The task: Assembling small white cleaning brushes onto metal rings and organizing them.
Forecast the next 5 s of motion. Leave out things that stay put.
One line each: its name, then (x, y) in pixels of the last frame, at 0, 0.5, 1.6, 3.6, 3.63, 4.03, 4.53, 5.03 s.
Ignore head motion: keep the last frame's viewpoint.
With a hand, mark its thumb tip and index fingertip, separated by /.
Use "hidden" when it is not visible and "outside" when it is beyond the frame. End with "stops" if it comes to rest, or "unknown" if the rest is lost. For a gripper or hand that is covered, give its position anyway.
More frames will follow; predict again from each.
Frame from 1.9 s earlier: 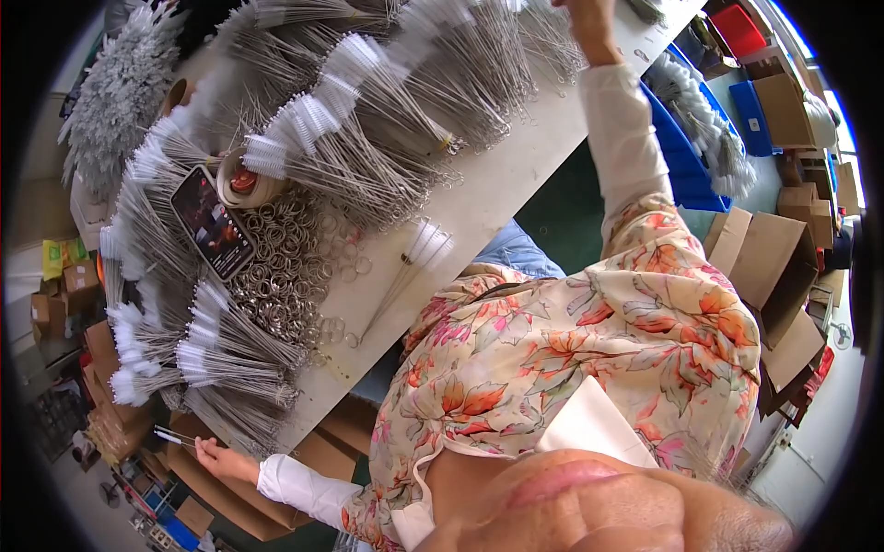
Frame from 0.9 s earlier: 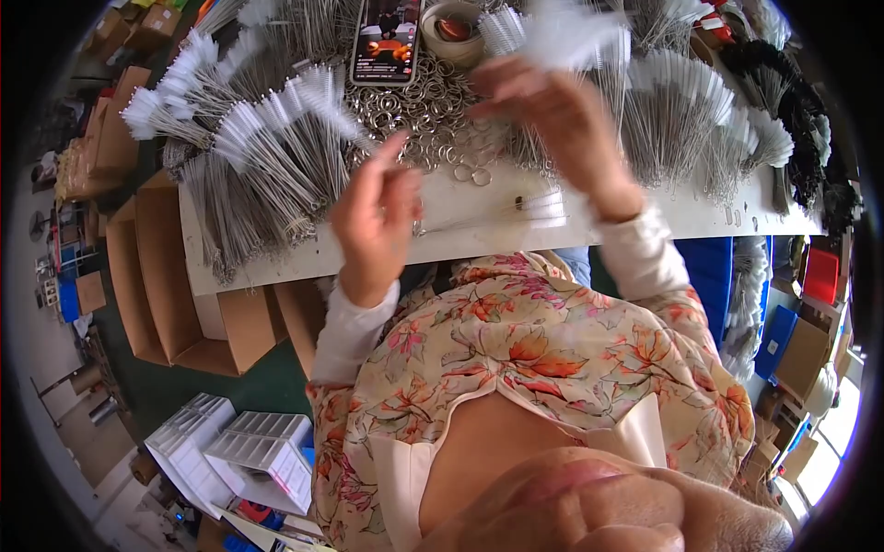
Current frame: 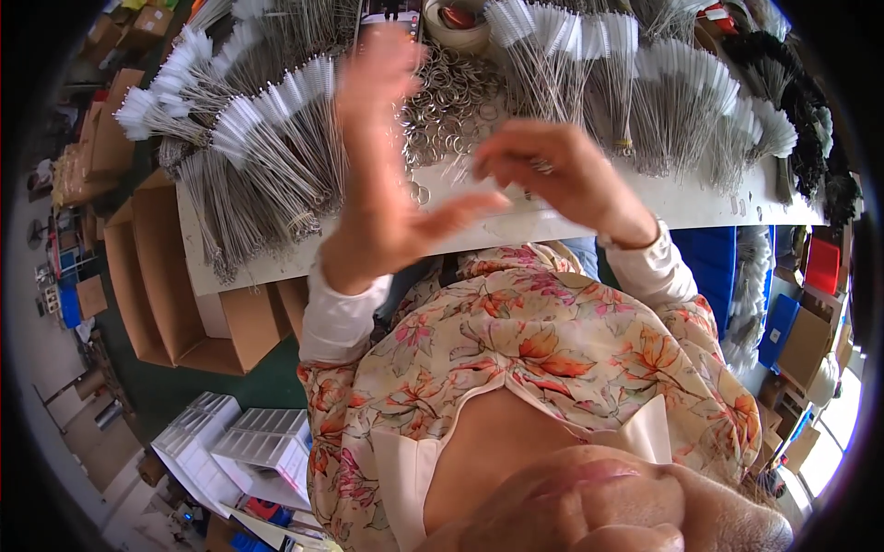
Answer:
white brush set on a metal ring: hidden hidden (435, 199) (450, 191) (449, 193) (469, 193) (365, 258) (332, 371)
bunch of small white wire brushes: (532, 186) (537, 236) (477, 212) (484, 222) (483, 225) hidden hidden hidden
left hand: (504, 196)/(442, 59) (520, 250)/(511, 224) (427, 193)/(437, 180) (421, 178)/(432, 170) (428, 179)/(435, 170) (459, 197)/(488, 176) (451, 262)/(433, 217) (344, 332)/(343, 326)
right hand: (499, 169)/(483, 163) (521, 232)/(514, 237) (475, 209)/(469, 211) (464, 191)/(455, 187) (465, 192)/(457, 187) (474, 210)/(474, 180) (453, 233)/(450, 231) (411, 248)/(411, 248)

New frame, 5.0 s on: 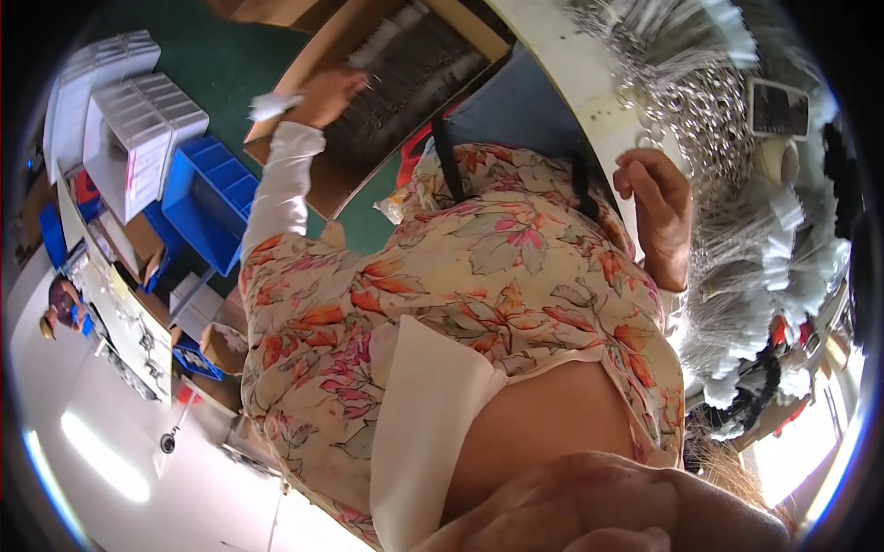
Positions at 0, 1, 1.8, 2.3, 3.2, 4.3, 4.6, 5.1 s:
left hand: (363, 83)/(367, 76) outside unknown
right hand: (630, 168)/(615, 159) (683, 172)/(672, 161) (812, 141)/(807, 139) (803, 126)/(799, 126) (809, 218)/(807, 223) (791, 297)/(788, 305) (800, 309)/(798, 316) (810, 279)/(814, 250)

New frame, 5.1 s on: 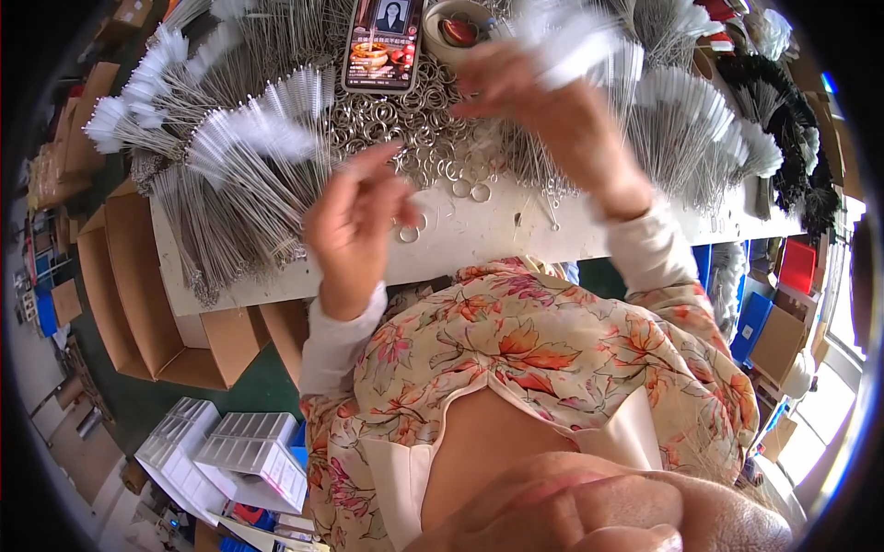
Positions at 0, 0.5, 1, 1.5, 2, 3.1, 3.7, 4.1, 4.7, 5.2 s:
bunch of white wire brushes: (318, 160) (436, 246) (546, 210) (560, 272) (635, 225) (558, 200) (477, 204) (475, 204) (503, 205) (503, 215)
metal ring: hidden hidden hidden hidden (464, 205) (436, 230) (434, 194) (425, 199) (434, 213) (431, 215)
left hand: (381, 183)/(387, 159) (451, 207)/(447, 178) (519, 269)/(490, 158) (526, 279)/(530, 263) (471, 213)/(468, 201) (429, 232)/(434, 206) (425, 210)/(423, 176) (415, 208)/(414, 170) (424, 219)/(428, 188) (421, 216)/(427, 188)
right hand: (536, 87)/(483, 84) (467, 132)/(434, 148) (485, 236)/(478, 227) (526, 259)/(522, 275) (567, 238)/(565, 240) (471, 256)/(459, 248) (454, 195)/(442, 201) (439, 200)/(433, 200) (454, 222)/(452, 215) (454, 226)/(448, 216)

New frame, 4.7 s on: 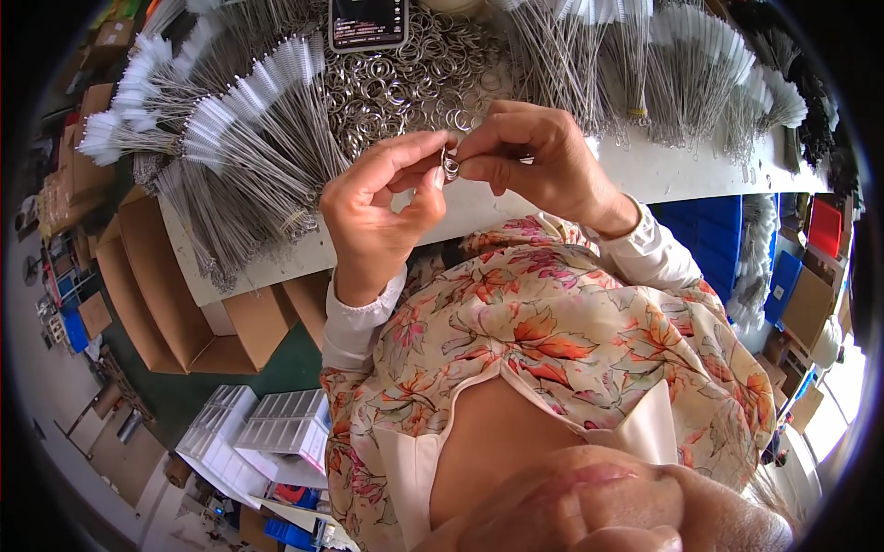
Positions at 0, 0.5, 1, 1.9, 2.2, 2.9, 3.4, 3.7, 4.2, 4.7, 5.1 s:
bunch of white wire brushes: (525, 155) (527, 165) (492, 172) (512, 179) stops
metal ring: (447, 163) (445, 166) (436, 157) (430, 214) (430, 214) (430, 214) (430, 214) (430, 214) (430, 214) hidden hidden
bunch of small white wire brushes: hidden hidden hidden hidden (233, 125) (178, 204) (150, 225) (130, 238) (164, 232) (400, 177) (426, 261)
bunch of thick white wire brushes: hidden hidden hidden hidden hidden hidden hidden hidden hidden (498, 165) (447, 260)
left hand: (436, 170)/(437, 135) (432, 166)/(437, 136) (421, 155)/(432, 131) (307, 112)/(300, 118) (234, 115)/(238, 117) (197, 212)/(193, 216) (172, 228)/(169, 223) (147, 237)/(143, 223) (194, 250)/(214, 222) (465, 139)/(458, 109) (446, 157)/(446, 141)
right hand: (470, 170)/(468, 163) (470, 175)/(464, 165) (459, 171)/(451, 175) (512, 117)/(510, 105) (554, 32)/(561, 29) (718, 38)/(703, 30) (718, 48)/(716, 50) (764, 108)/(766, 113) (799, 96)/(797, 95) (447, 193)/(402, 130) (497, 79)/(460, 59)

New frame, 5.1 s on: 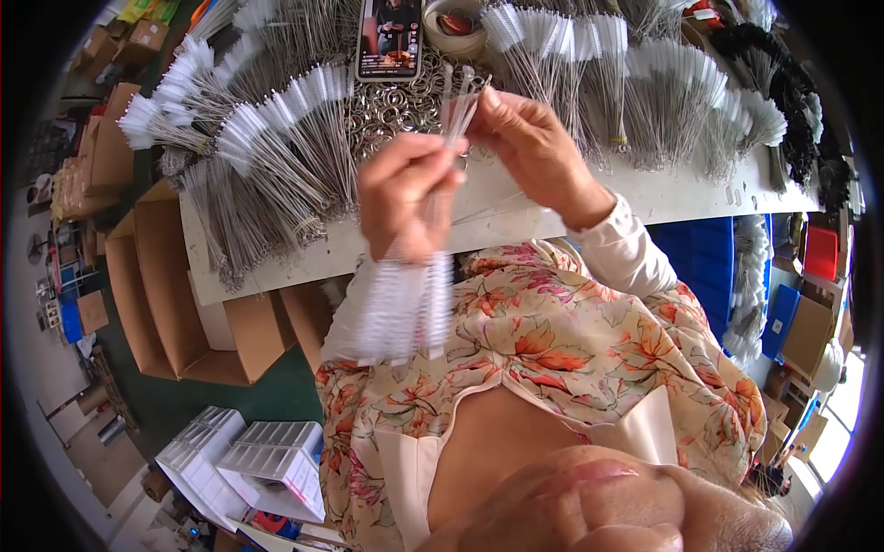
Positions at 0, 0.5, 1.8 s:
bunch of small white wire brushes: (421, 248) (547, 183) (526, 202)
left hand: (442, 159)/(442, 142) (511, 208)/(442, 78) (424, 236)/(413, 235)
right hand: (484, 100)/(457, 86) (489, 177)/(478, 170) (459, 240)/(460, 236)

